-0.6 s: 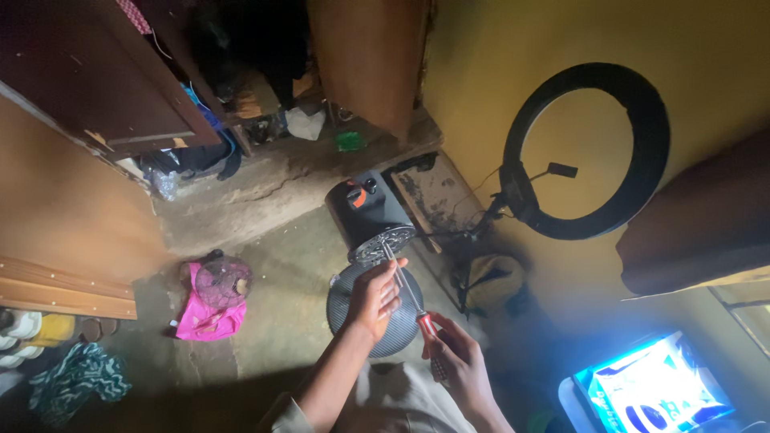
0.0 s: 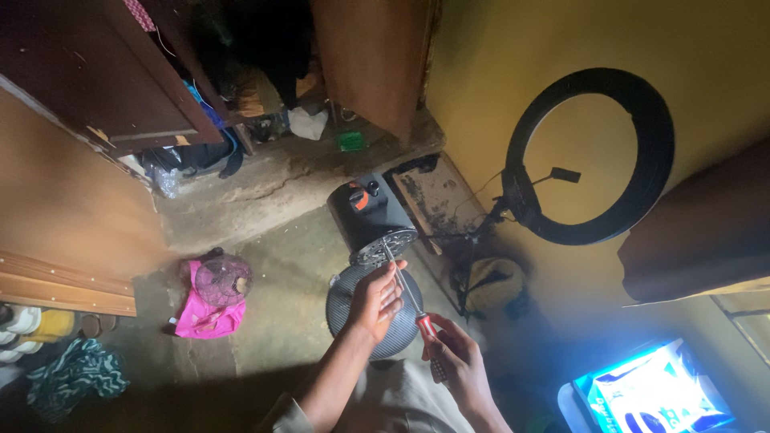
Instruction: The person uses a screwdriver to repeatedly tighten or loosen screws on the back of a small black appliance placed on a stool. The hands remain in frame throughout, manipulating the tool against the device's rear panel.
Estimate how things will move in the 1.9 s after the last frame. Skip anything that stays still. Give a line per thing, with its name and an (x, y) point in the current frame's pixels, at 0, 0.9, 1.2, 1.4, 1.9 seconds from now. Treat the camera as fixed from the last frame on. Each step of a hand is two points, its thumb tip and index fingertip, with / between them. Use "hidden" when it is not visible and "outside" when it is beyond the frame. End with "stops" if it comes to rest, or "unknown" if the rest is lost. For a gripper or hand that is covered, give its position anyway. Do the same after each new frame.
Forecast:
red-handled screwdriver: (422, 318) (421, 314) (416, 312) (413, 307) (421, 294)
left hand: (392, 265)/(405, 266) (389, 263)/(403, 266) (378, 260)/(388, 263) (380, 256)/(394, 259) (384, 256)/(389, 263)
right hand: (431, 337)/(426, 318) (433, 332)/(420, 320) (437, 333)/(417, 321) (425, 323)/(420, 308) (423, 326)/(456, 321)

